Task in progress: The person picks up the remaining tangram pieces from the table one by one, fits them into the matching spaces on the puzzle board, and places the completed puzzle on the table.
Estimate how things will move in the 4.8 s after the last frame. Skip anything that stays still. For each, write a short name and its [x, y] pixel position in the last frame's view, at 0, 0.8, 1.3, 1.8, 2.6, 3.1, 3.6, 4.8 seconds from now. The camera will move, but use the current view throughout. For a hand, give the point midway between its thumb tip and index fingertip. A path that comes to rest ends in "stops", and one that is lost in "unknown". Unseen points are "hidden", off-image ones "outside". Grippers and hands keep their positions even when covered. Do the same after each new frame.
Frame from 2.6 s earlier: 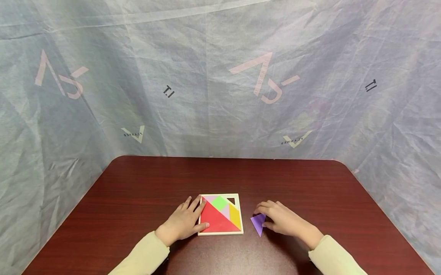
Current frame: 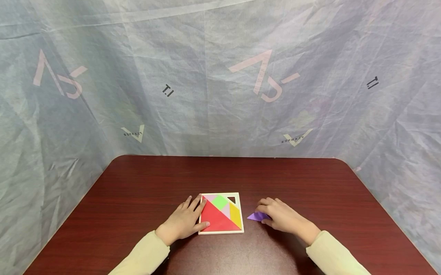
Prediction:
purple triangular tangram piece: [259, 217] [261, 214] [261, 214] [262, 214] [261, 216] [261, 217] [260, 215] [251, 203]
right hand: [260, 219] [261, 216] [260, 217] [260, 216] [261, 212] [259, 212] [260, 209] [249, 199]

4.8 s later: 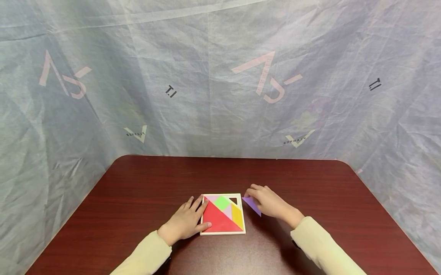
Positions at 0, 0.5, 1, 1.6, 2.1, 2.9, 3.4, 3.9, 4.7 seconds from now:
purple triangular tangram piece: [254, 204] [248, 201] [244, 199] [236, 198] stops
right hand: [251, 200] [245, 197] [241, 196] [233, 194] [230, 196] stops

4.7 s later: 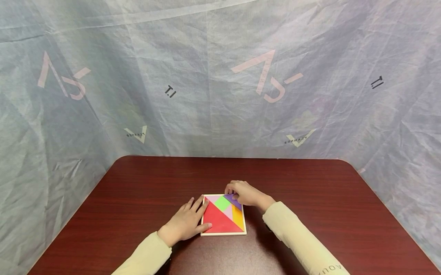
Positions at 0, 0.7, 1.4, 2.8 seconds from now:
right hand: [231, 196] [231, 197] [239, 196] [240, 215]

